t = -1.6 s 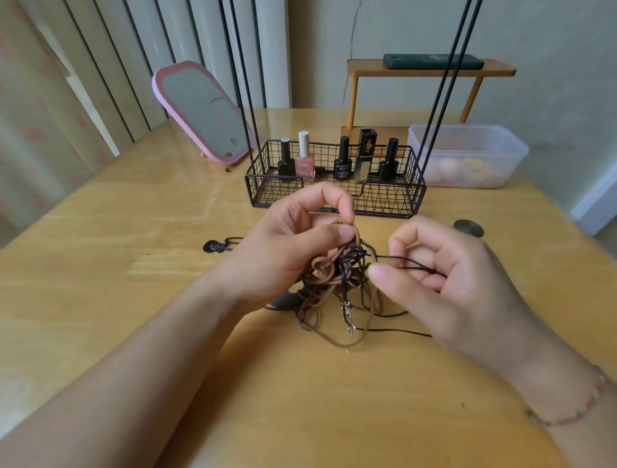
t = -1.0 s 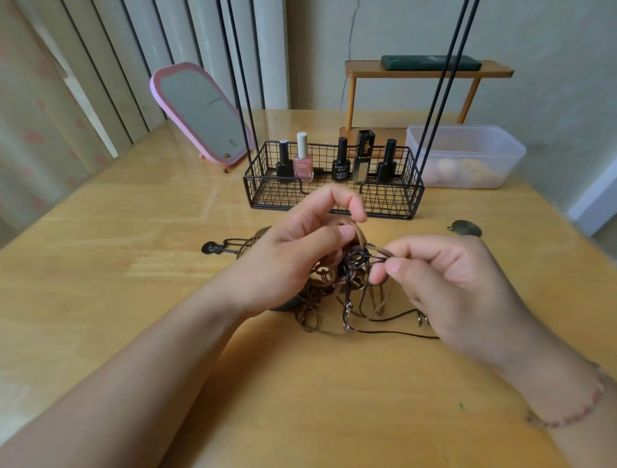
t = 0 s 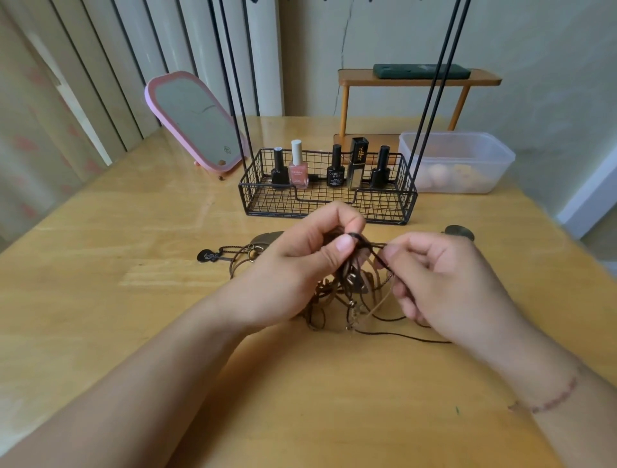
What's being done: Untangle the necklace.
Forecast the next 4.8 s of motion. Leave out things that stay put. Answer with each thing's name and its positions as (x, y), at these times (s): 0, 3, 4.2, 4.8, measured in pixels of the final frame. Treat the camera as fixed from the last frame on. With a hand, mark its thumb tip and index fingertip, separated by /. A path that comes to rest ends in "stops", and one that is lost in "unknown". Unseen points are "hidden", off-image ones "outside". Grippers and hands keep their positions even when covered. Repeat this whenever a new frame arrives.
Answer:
tangled bunch of cord necklaces with pendants: (347, 275) hidden (347, 292) (344, 294)

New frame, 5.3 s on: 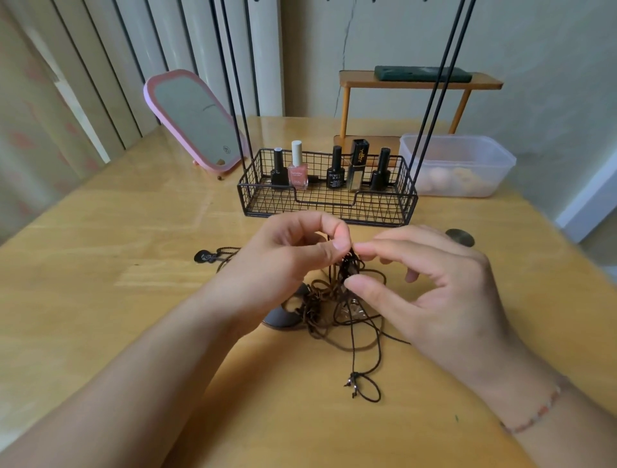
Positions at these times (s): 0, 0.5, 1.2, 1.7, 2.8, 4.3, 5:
tangled bunch of cord necklaces with pendants: (335, 290) (343, 293) (363, 294) (360, 286) (367, 287) (353, 307) (371, 309)
left hand: (346, 246)/(351, 254) (362, 253)/(362, 255) (383, 251)/(355, 257) (373, 258)/(367, 271) (380, 259)/(386, 253) (361, 267)/(361, 268) (393, 278)/(381, 286)
right hand: (352, 275)/(355, 246) (356, 262)/(359, 270) (399, 239)/(384, 242) (404, 235)/(396, 241) (400, 247)/(398, 204) (382, 257)/(397, 195) (401, 245)/(406, 190)

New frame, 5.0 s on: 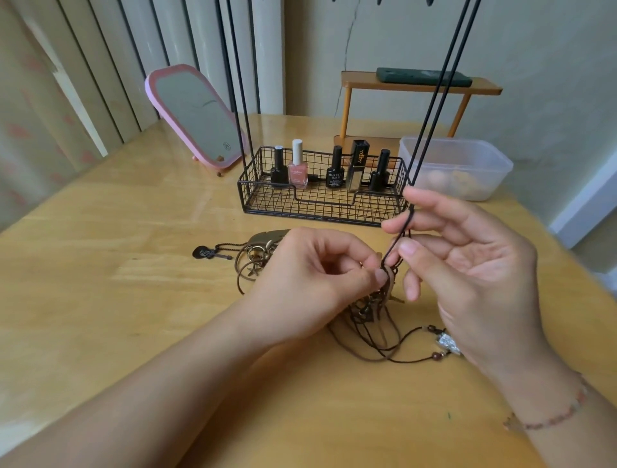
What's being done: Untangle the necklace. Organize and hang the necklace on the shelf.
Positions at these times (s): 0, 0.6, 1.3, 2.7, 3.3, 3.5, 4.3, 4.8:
tangled bunch of cord necklaces with pendants: (368, 307) (375, 304) (331, 253) (289, 319) (336, 298) (333, 285) (350, 279) (362, 278)
left hand: (390, 277)/(378, 285) (390, 284)/(374, 274) (319, 231)/(330, 188) (284, 262)/(286, 274) (253, 267)/(278, 236) (241, 259)/(266, 241) (294, 284)/(306, 275) (309, 268)/(314, 269)
right hand: (400, 245)/(406, 191) (382, 254)/(399, 192) (353, 274)/(361, 293) (398, 356)/(458, 347) (338, 340)/(330, 289) (396, 298)/(371, 290) (369, 298)/(367, 283) (383, 296)/(389, 284)

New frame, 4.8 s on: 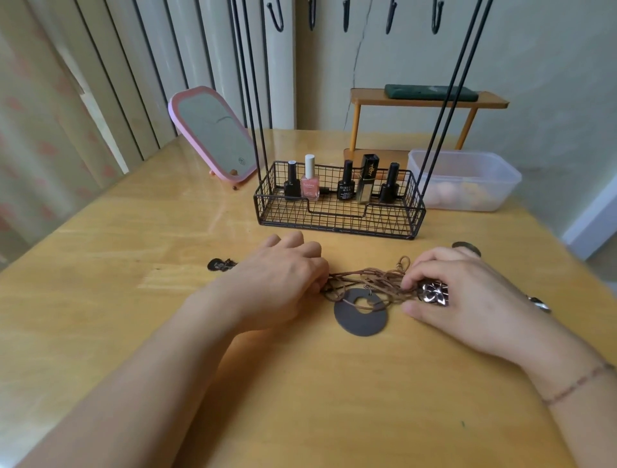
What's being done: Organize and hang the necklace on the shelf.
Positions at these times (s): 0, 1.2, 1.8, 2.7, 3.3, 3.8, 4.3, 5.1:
tangled bunch of cord necklaces with pendants: (374, 288) (411, 273) (422, 271) (401, 276) (366, 278) (379, 271) (358, 260) (424, 280)
thin black necklace with small dark pendant: (222, 264) (290, 333) (274, 325) (298, 333) (298, 333) (321, 323) (332, 315) (410, 267)
left hand: (323, 277)/(327, 279) (287, 281)/(281, 274) (213, 312)/(215, 315) (298, 285)/(308, 296) (319, 276)/(323, 269) (338, 273)/(345, 262) (317, 249)/(326, 239) (380, 328)/(383, 310)
right hand: (395, 305)/(400, 293) (463, 232)/(453, 235) (483, 233)/(475, 234) (407, 295)/(405, 282) (365, 293)/(364, 282) (397, 258)/(390, 264) (383, 279)/(385, 290) (507, 241)/(496, 199)

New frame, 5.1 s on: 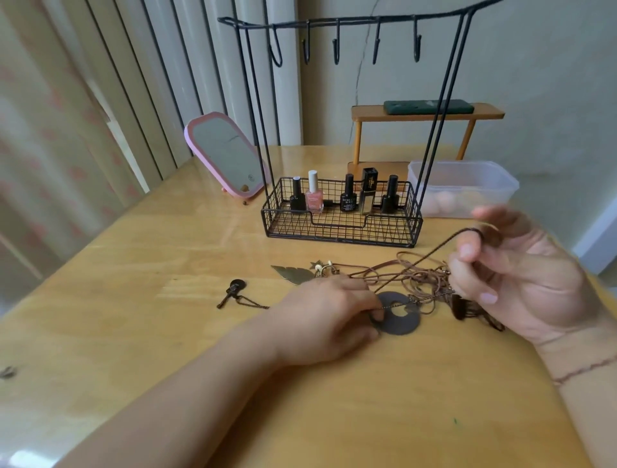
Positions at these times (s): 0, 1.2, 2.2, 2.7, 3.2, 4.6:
tangled bunch of cord necklaces with pendants: (415, 285) (415, 285) (409, 291) (359, 362) (375, 329) (346, 311)
thin black necklace with small dark pendant: (400, 273) (367, 233) (347, 248) stops
left hand: (377, 331)/(381, 314) (266, 206)/(265, 233) (321, 291)/(332, 277) (211, 308)/(222, 309) (229, 267)/(247, 260) (327, 288)/(357, 271)
right hand: (481, 246)/(468, 209) (471, 230)/(473, 232) (426, 318)/(414, 286) (415, 415)/(394, 387) (456, 319)/(449, 303) (409, 321)/(424, 325)

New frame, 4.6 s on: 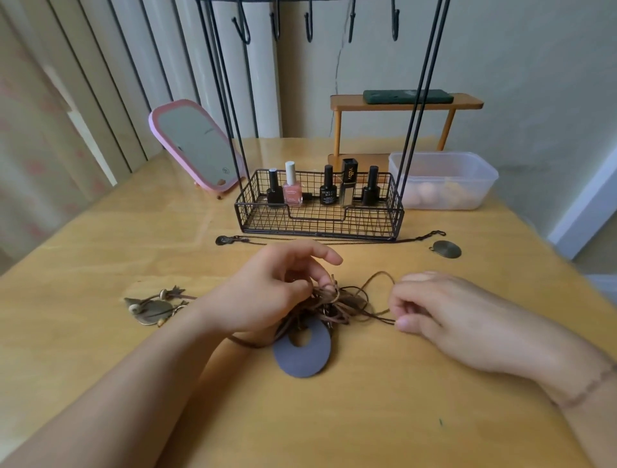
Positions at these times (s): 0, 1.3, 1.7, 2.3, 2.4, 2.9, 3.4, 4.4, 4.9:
tangled bunch of cord necklaces with pendants: (326, 309) (330, 307) (330, 312) (342, 303) (340, 295) (335, 296) (338, 296) (344, 297) (352, 305)
left hand: (305, 286)/(337, 266) (319, 302)/(347, 275) (315, 286)/(341, 301) (351, 302)/(355, 294) (351, 301)/(349, 292) (343, 286)/(300, 281) (365, 306)/(352, 271) (337, 253)/(341, 267) (371, 286)/(368, 239)
right hand: (392, 318)/(408, 321) (396, 262)/(402, 272) (397, 276)/(405, 294) (470, 213)/(470, 270) (470, 210)/(476, 276) (437, 231)/(466, 277) (350, 339)/(358, 281) (404, 256)/(395, 291) (385, 291)/(370, 278)

